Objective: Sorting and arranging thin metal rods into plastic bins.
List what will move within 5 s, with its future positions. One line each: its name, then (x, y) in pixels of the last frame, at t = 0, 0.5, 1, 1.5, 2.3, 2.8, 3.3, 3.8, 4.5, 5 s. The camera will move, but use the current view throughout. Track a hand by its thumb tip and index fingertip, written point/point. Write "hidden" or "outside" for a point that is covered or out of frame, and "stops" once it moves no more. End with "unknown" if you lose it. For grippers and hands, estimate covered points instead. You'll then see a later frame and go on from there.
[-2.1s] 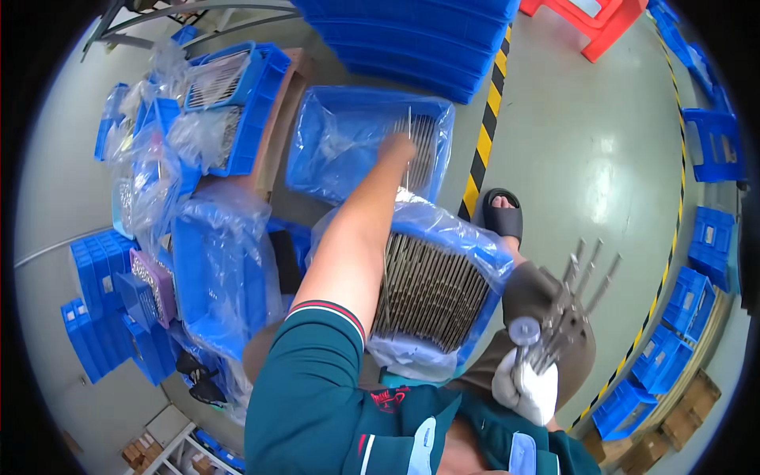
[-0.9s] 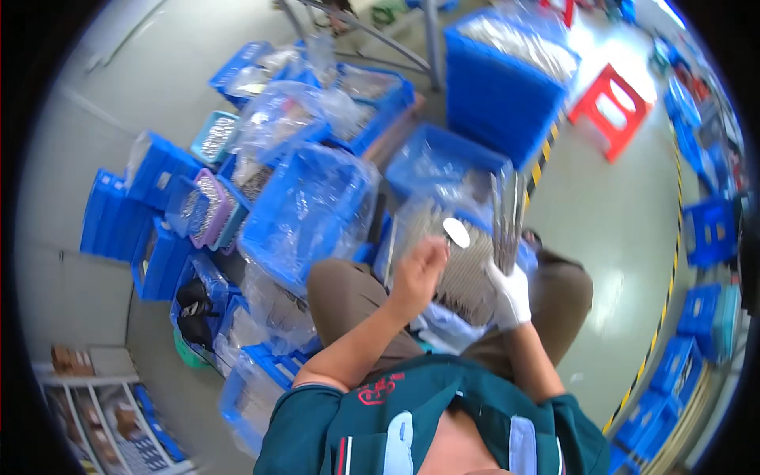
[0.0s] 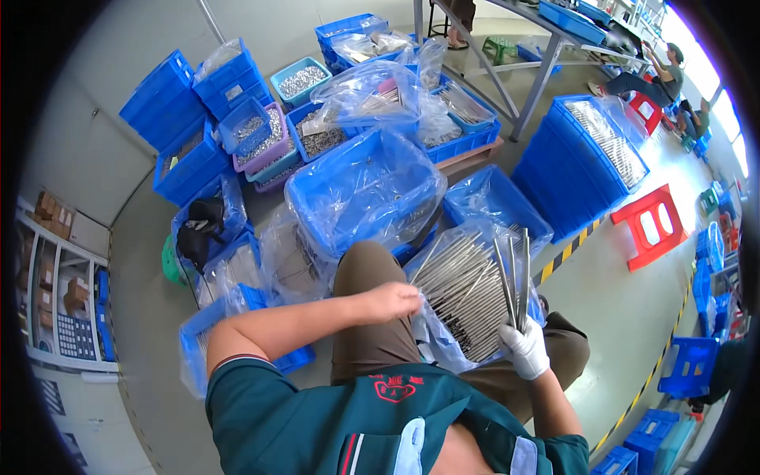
bunch of thin metal rods: (515, 285) (512, 273) (518, 277) (512, 281) (504, 237) (505, 246) (502, 252) (503, 253) (500, 256) (488, 265)
round metal ring gauge: hidden hidden hidden hidden hidden (474, 212) (473, 215) (463, 216) (480, 222) (460, 203)
single thin metal rod: (420, 296) (361, 135) (378, 91) hidden hidden hidden hidden hidden hidden hidden
left hand: (422, 301)/(414, 311) (369, 129)/(369, 134) (379, 91)/(382, 97) (363, 105)/(347, 104) (507, 263)/(506, 274) (471, 197)/(480, 207) (474, 208)/(478, 212) (465, 207)/(465, 209) (480, 225)/(485, 217) (464, 194)/(464, 197)
right hand: (501, 330)/(503, 336) (504, 306)/(506, 311) (509, 304)/(510, 313) (501, 305)/(504, 313) (497, 273)/(506, 270) (509, 283)/(507, 286) (510, 285)/(510, 284) (509, 288)/(506, 289) (507, 283)/(508, 287) (502, 288)/(496, 303)

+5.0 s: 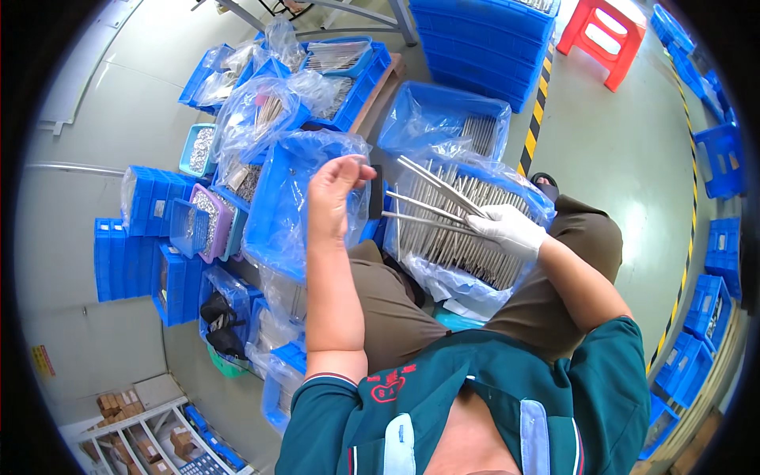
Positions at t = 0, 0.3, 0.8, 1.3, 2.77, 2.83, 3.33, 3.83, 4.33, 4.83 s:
bunch of thin metal rods: (438, 203) (430, 213) (432, 211) (429, 223) (466, 153) (494, 142) hidden hidden hidden hidden
round metal ring gauge: (360, 170) (386, 176) (397, 186) (386, 181) (339, 180) (350, 172) (344, 175) (330, 184) (342, 176) (341, 177)
left hand: (353, 160)/(361, 159) (375, 167)/(389, 168) (389, 180)/(394, 175) (384, 178)/(393, 173) (331, 175)/(341, 177) (339, 168)/(350, 170) (338, 169)/(349, 168) (338, 165)/(349, 161) (334, 171)/(343, 170) (335, 172)/(345, 170)
right hand: (467, 218)/(475, 234) (464, 222)/(470, 244) (463, 226)/(472, 238) (460, 236)/(467, 249) (472, 161)/(473, 159) (489, 157)/(488, 157) (484, 156)/(487, 159) (510, 209)/(514, 212) (456, 231)/(475, 232) (461, 222)/(468, 222)

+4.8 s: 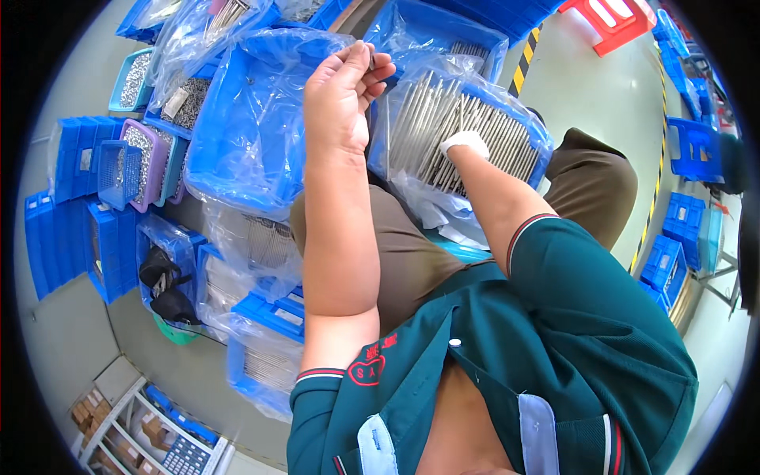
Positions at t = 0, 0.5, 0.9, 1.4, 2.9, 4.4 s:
round metal ring gauge: (368, 56) (359, 44) (350, 44) (395, 52) (448, 70) hidden
bunch of thin metal rods: (461, 122) (468, 122) (472, 122) (499, 128) (487, 85) (517, 161)
left hand: (363, 47)/(372, 49) (353, 35)/(362, 39) (342, 37)/(354, 40) (390, 42)/(404, 51) (454, 60)/(458, 71) (501, 131)/(501, 130)
right hand: (453, 143)/(458, 145) (464, 138)/(468, 143) (477, 138)/(482, 143) (494, 120)/(491, 128) (499, 122)/(490, 134) (530, 137)/(494, 163)

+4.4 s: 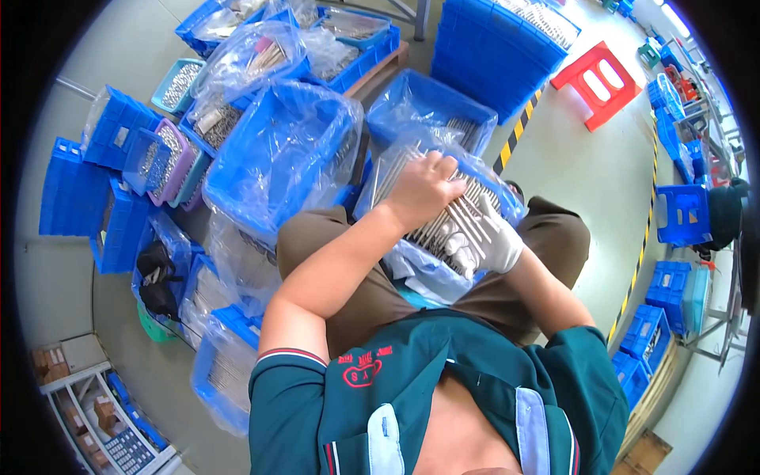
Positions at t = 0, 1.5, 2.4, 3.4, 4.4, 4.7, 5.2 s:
round metal ring gauge: hidden (407, 142) (397, 138) (414, 158) (411, 158) (365, 128) (407, 151)
bunch of thin metal rods: (465, 217) (446, 153) (448, 159) (439, 173) (432, 189) (431, 195) (425, 204)
left hand: (453, 191)/(453, 191) (394, 129)/(415, 135) (398, 130)/(401, 134) (417, 155)/(419, 151) (414, 161)/(420, 152) (386, 133)/(386, 131) (410, 155)/(413, 149)
right hand: (481, 198)/(445, 218) (465, 184)/(472, 181) (473, 188)/(474, 189) (462, 198)/(465, 201) (455, 206)/(460, 212) (455, 214)/(462, 215) (450, 221)/(454, 226)

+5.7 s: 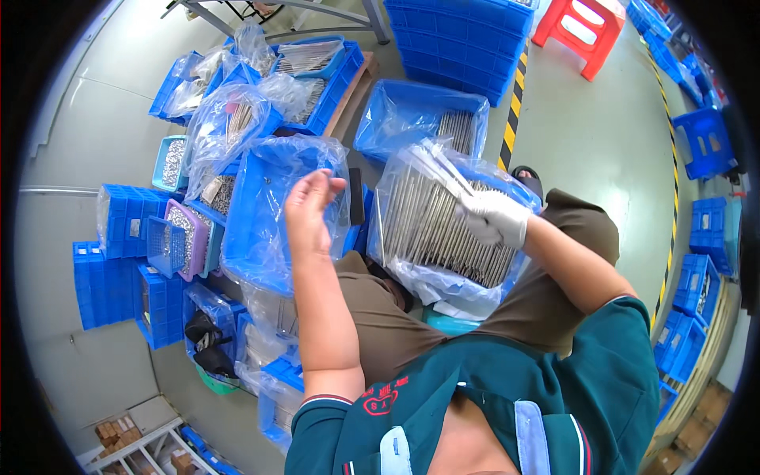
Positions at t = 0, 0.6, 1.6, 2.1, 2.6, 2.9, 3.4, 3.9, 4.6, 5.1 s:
round metal ring gauge: (327, 182) (336, 186) (308, 197) hidden hidden hidden hidden hidden hidden hidden
bunch of thin metal rods: (445, 176) (460, 136) hidden hidden hidden hidden hidden hidden hidden hidden
left hand: (326, 172)/(334, 171) (330, 182)/(340, 178) (309, 191)/(315, 182) (367, 198)/(370, 194) (351, 187)/(358, 187) (330, 188)/(339, 189) (376, 198)/(380, 199) (412, 218)/(411, 214) (382, 207)/(378, 201) (352, 195)/(348, 191)
right hand: (466, 205)/(466, 211) (454, 144)/(453, 144) (453, 113)/(455, 108) (407, 173)/(405, 170) (453, 225)/(458, 225) (441, 214)/(435, 211) (441, 189)/(447, 194) (399, 191)/(385, 188) (438, 214)/(430, 213) (391, 228)/(376, 223)

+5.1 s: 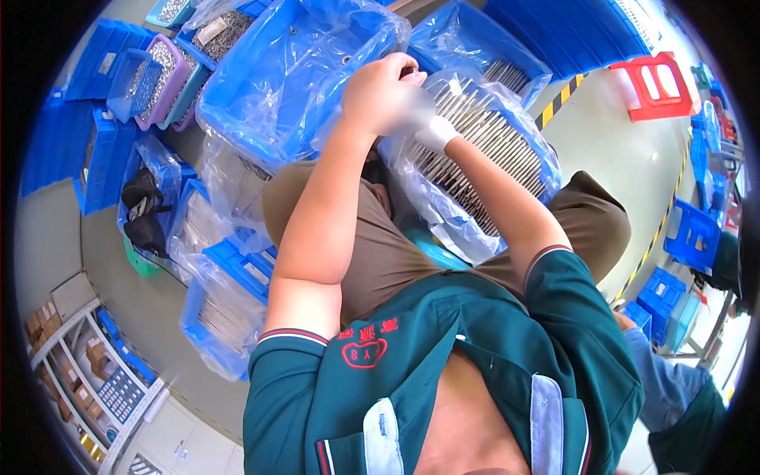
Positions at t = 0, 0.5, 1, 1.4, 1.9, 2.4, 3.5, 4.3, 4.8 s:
bunch of thin metal rods: hidden hidden hidden (427, 142) (482, 167) (513, 175) (489, 91) stops
clear plastic bin liner: (468, 165) (468, 165) (468, 165) (468, 165) (468, 165) (468, 165) (455, 162) (459, 171) (453, 170)
left hand: (422, 77)/(414, 71) (422, 78)/(413, 71) (418, 77)/(409, 71) (419, 79)/(410, 73) (435, 77)/(427, 73) (455, 85)/(447, 81) (379, 120)/(374, 116) (379, 150)/(384, 146) (332, 164)/(333, 166)
right hand: (413, 133)/(397, 122) (427, 138)/(413, 131) (433, 133)/(432, 128) (440, 141)/(443, 141) (480, 164)/(481, 166) (511, 175)/(508, 174) (507, 108)/(508, 106) (508, 106)/(507, 104) (511, 115)/(509, 111)

